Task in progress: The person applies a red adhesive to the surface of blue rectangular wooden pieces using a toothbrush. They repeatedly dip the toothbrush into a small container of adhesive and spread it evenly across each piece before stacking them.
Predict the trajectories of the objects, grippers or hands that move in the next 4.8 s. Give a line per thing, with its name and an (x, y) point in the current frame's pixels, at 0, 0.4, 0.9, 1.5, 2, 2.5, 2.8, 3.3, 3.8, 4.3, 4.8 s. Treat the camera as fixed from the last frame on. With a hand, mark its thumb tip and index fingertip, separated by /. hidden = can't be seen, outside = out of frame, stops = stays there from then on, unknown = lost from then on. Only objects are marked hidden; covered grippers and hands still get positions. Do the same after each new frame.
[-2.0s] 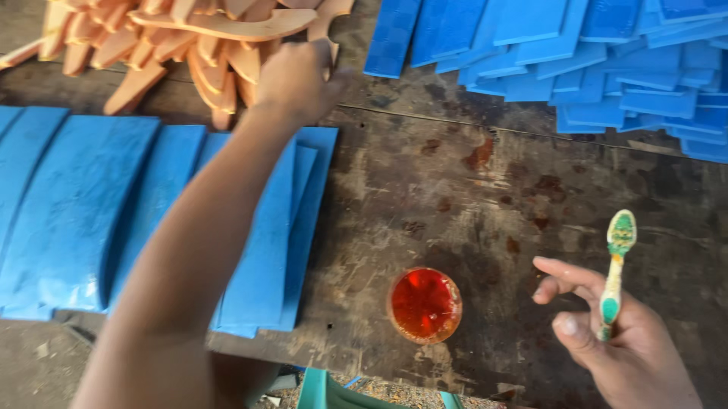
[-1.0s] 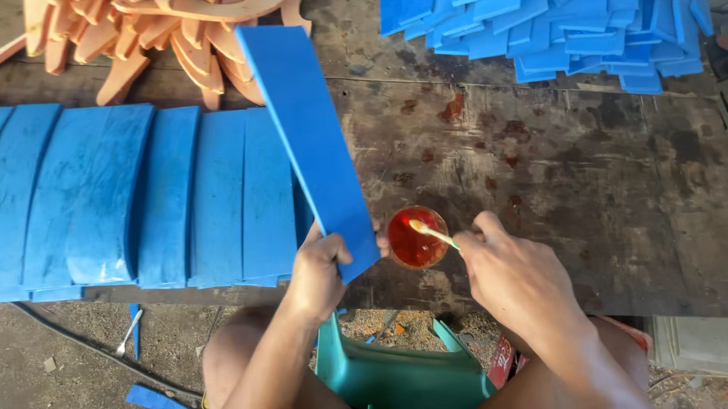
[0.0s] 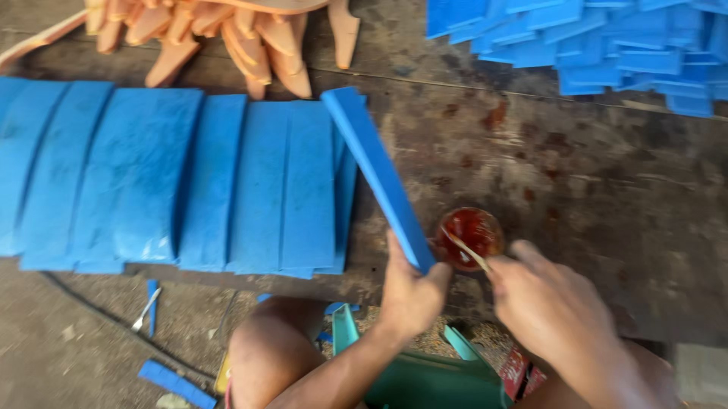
green and white toothbrush: (480, 260) (515, 257) (495, 277) (628, 284) (521, 244) (506, 215) (491, 276) (534, 251) (552, 232) (595, 211) (541, 224)
blue rectangular piece: (381, 182) (401, 182) (392, 183) (384, 172) (427, 198) (470, 222) (478, 224) (482, 234) (476, 238) (500, 244) (487, 279)
left hand: (441, 269)/(424, 233) (448, 269)/(422, 225) (447, 268)/(430, 235) (426, 243)/(407, 215) (415, 250)/(418, 199) (408, 221)/(459, 201) (397, 221)/(456, 194) (391, 232)/(458, 207) (384, 228)/(443, 193) (417, 233)/(479, 210) (426, 261)/(474, 215)
right hand: (500, 286)/(493, 271) (537, 278)/(530, 260) (511, 292)/(513, 279) (667, 288)/(617, 282) (535, 262)/(526, 235) (525, 233)/(515, 211) (515, 288)/(499, 270) (549, 271)/(537, 257) (566, 252)/(559, 235) (606, 230)/(619, 207) (555, 246)/(552, 225)

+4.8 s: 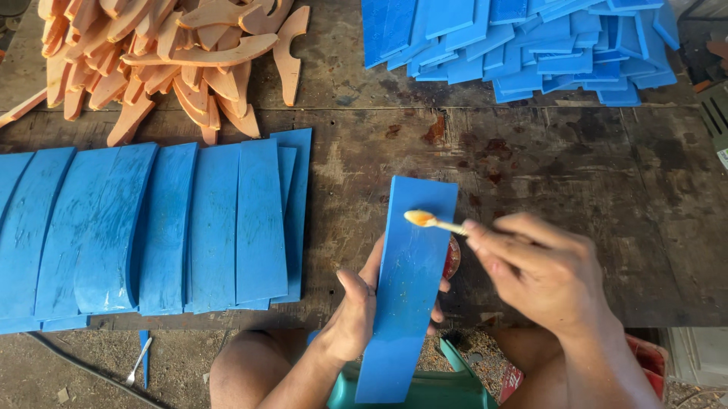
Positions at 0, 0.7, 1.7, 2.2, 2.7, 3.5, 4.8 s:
green and white toothbrush: (460, 229) (469, 235) (460, 281) (481, 242) (495, 217) (467, 276) (460, 215)
blue rectangular piece: (405, 289) (409, 299) (394, 294) (397, 294) (386, 290) (323, 249) (396, 305)
left hand: (341, 279)/(407, 228) (347, 289)/(414, 231) (311, 280)/(397, 232) (314, 278)/(395, 229) (336, 250)/(408, 252) (277, 237)/(342, 218) (362, 257)/(421, 257)
right hand: (476, 249)/(467, 230) (489, 253)/(477, 236) (485, 295)/(466, 273) (495, 262)/(488, 249) (509, 240)/(509, 213) (477, 295)/(490, 285) (469, 228)/(468, 209)

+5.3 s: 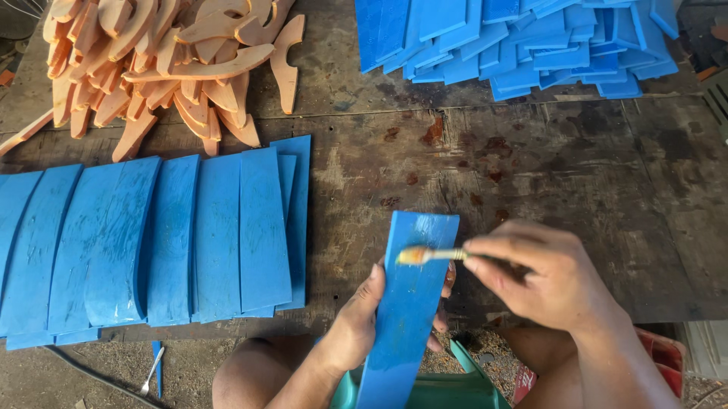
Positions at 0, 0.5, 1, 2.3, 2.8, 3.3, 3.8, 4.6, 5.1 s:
green and white toothbrush: (457, 253) (484, 222) (442, 261) (424, 293) (464, 317) (537, 197) (477, 244) (496, 277) (447, 319)
blue rectangular piece: (405, 311) (411, 315) (405, 299) (392, 300) (357, 278) (399, 304) (341, 257) (319, 260) (327, 257)
left hand: (372, 262)/(430, 260) (382, 273)/(432, 259) (362, 269)/(410, 248) (304, 252)/(404, 239) (256, 244)/(368, 218) (290, 246)/(392, 269) (314, 236)/(341, 227) (284, 248)/(318, 237) (293, 244)/(325, 238)
right hand: (473, 268)/(468, 250) (491, 240)/(497, 221) (450, 270)/(451, 255) (438, 309)/(431, 298) (458, 351)/(440, 314) (497, 228)/(491, 212) (495, 264)/(506, 241) (516, 304)/(519, 281) (465, 332)/(460, 328)

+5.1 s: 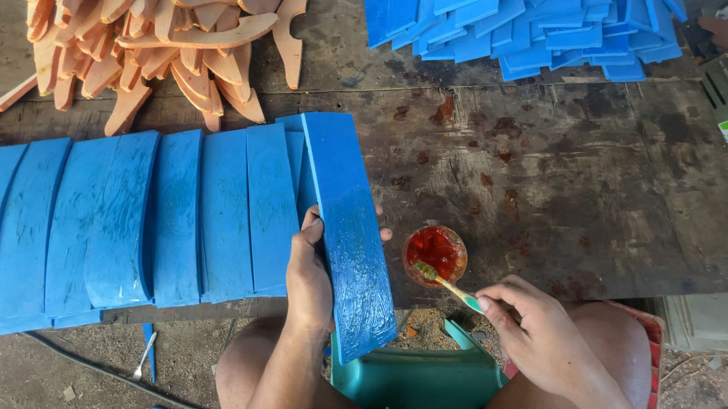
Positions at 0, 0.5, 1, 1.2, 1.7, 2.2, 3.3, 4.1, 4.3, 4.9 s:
green and white toothbrush: (462, 295) (543, 276) (499, 310) (628, 228) (461, 200) (492, 196) (524, 193) (494, 261) (533, 209) (530, 210)
blue rectangular piece: (349, 233) (342, 231) (341, 234) (348, 238) (407, 264) (434, 271) (433, 261) (420, 259) (426, 262) (427, 267)
left hand: (315, 219)/(347, 214) (310, 223)/(337, 209) (311, 225)/(338, 211) (320, 230)/(349, 206) (335, 249)/(392, 208) (374, 267)/(425, 217) (397, 256)/(423, 216) (369, 252)/(409, 218) (373, 254)/(415, 221) (365, 248)/(419, 219)
right hand: (481, 308)/(474, 305) (565, 283)/(546, 281) (528, 311)/(513, 319) (670, 229)/(627, 224) (473, 213)/(468, 196) (500, 214)/(498, 193) (524, 218)/(528, 200) (511, 267)/(501, 250) (538, 227)/(541, 206) (540, 231)/(539, 210)

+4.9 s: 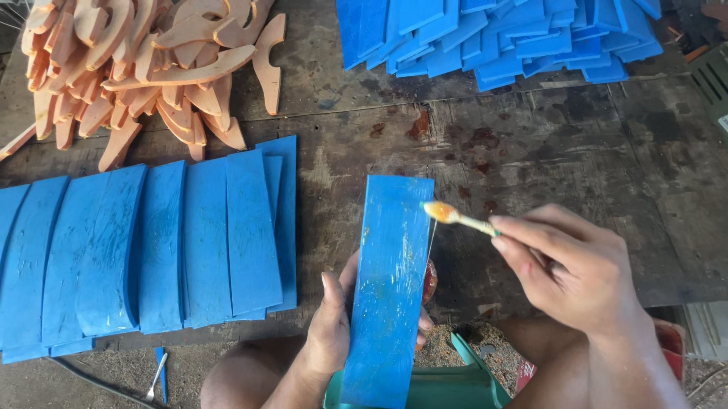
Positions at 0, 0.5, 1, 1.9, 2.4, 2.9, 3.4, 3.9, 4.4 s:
green and white toothbrush: (485, 227) (475, 244) (497, 193) (452, 254) (461, 216) (493, 186) (523, 203) (508, 207) (525, 188)
blue rectangular piece: (388, 289) (389, 288) (395, 298) (387, 285) (399, 295) (405, 298) (438, 314) (437, 269) (165, 233)
left hand: (318, 274)/(386, 239) (320, 278)/(386, 240) (333, 297)/(397, 255) (306, 272)/(379, 235) (329, 306)/(405, 247) (333, 313)/(404, 256) (335, 265)/(442, 285) (402, 365)/(369, 277) (178, 237)/(124, 240)
right hand: (496, 248)/(492, 228) (482, 259)/(480, 244) (505, 209)/(512, 190) (472, 266)/(467, 249) (476, 228)/(479, 212) (505, 206)/(513, 192) (530, 300)/(447, 227) (477, 278)/(445, 206) (486, 222)/(477, 177)

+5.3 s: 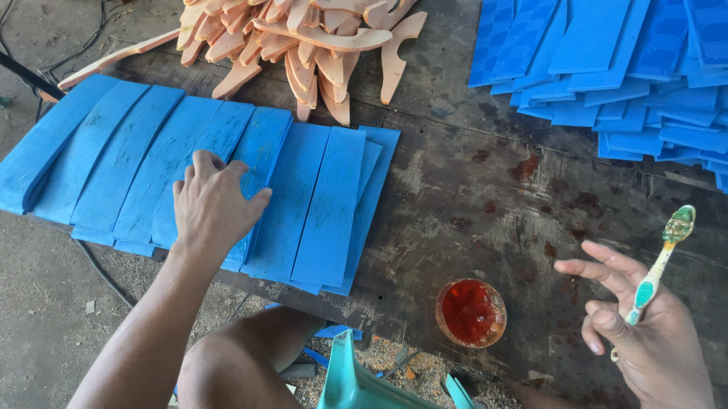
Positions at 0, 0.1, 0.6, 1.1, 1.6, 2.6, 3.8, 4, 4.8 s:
green and white toothbrush: (652, 278) (652, 280) (646, 284) (669, 274) (603, 289) (518, 268) (506, 335) (503, 340) (718, 340)
blue rectangular piece: (519, 40) (519, 40) (519, 40) (540, 17) (384, 149) (430, 185) (420, 182) (421, 182) (391, 186)
left hand: (268, 197)/(240, 168) (269, 195)/(237, 161) (359, 128)/(360, 120) (549, 59)/(512, 24) (374, 257)/(412, 203) (385, 219)/(425, 228) (385, 211)/(428, 231) (386, 212)/(429, 233) (356, 204)/(408, 203)
right hand: (594, 293)/(591, 248) (594, 295)/(593, 249) (596, 290)/(593, 254) (621, 277)/(613, 246) (540, 340)/(592, 278) (540, 299)/(542, 283) (520, 356)/(520, 339) (521, 361)/(520, 355) outside

